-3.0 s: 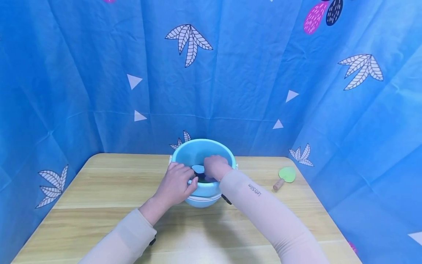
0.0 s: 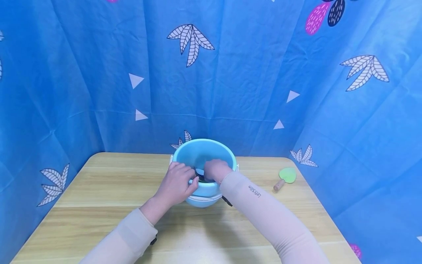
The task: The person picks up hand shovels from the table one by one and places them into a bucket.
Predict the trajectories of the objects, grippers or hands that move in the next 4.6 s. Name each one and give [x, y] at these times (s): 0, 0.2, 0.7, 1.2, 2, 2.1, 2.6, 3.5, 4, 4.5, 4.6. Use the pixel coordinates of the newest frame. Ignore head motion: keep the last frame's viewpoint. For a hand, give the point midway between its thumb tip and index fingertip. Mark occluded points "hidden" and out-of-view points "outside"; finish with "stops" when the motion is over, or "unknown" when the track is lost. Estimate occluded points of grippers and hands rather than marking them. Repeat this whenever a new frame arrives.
right hand: [205, 178] [205, 178] [205, 176] [205, 170] [213, 160] [213, 160] [224, 159] [245, 155] [254, 156] [263, 160] [265, 160]

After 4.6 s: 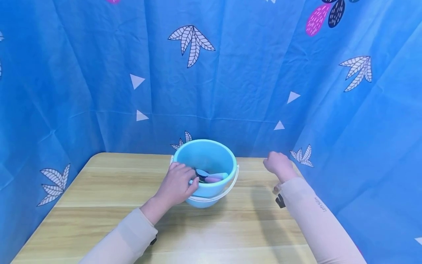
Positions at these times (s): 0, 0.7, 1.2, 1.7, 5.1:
right hand: [265, 161] [270, 172] [271, 177] [276, 186] unknown

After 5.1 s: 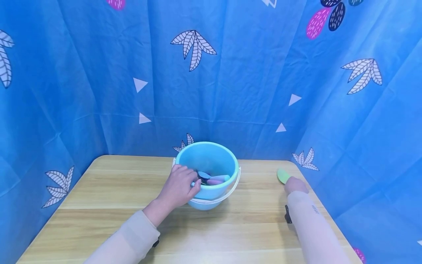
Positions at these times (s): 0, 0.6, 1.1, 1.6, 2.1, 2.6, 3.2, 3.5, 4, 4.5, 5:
green shovel with wooden handle: hidden [287, 179] [288, 175] [288, 170] [289, 166] [285, 164] [274, 160] [267, 160] [251, 156] [241, 157] [234, 160]

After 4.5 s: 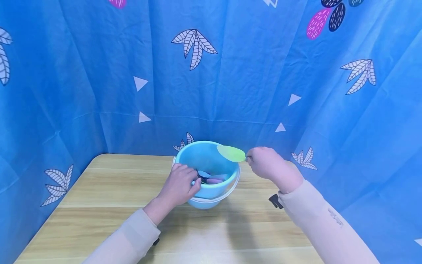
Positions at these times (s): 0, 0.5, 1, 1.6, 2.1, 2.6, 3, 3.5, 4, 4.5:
green shovel with wooden handle: [241, 156] [234, 159] [228, 161] [225, 163] [222, 162] [219, 163] [216, 165] [213, 167] [211, 169] [210, 169]
right hand: [245, 159] [239, 164] [232, 164] [229, 167] [226, 167] [223, 168] [220, 169] [217, 169] [212, 176] [211, 177]

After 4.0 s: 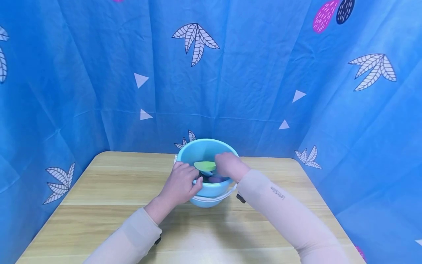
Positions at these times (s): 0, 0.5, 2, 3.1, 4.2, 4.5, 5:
right hand: [212, 173] [211, 174] [211, 177] [211, 178] [216, 169] [217, 169] [221, 165]

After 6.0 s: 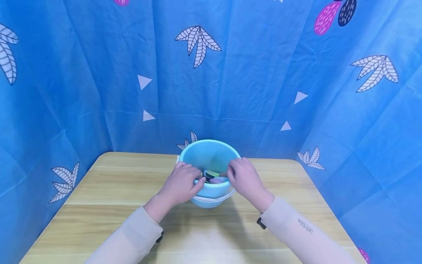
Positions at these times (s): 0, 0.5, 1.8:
right hand: [227, 170] [225, 175] [222, 184]

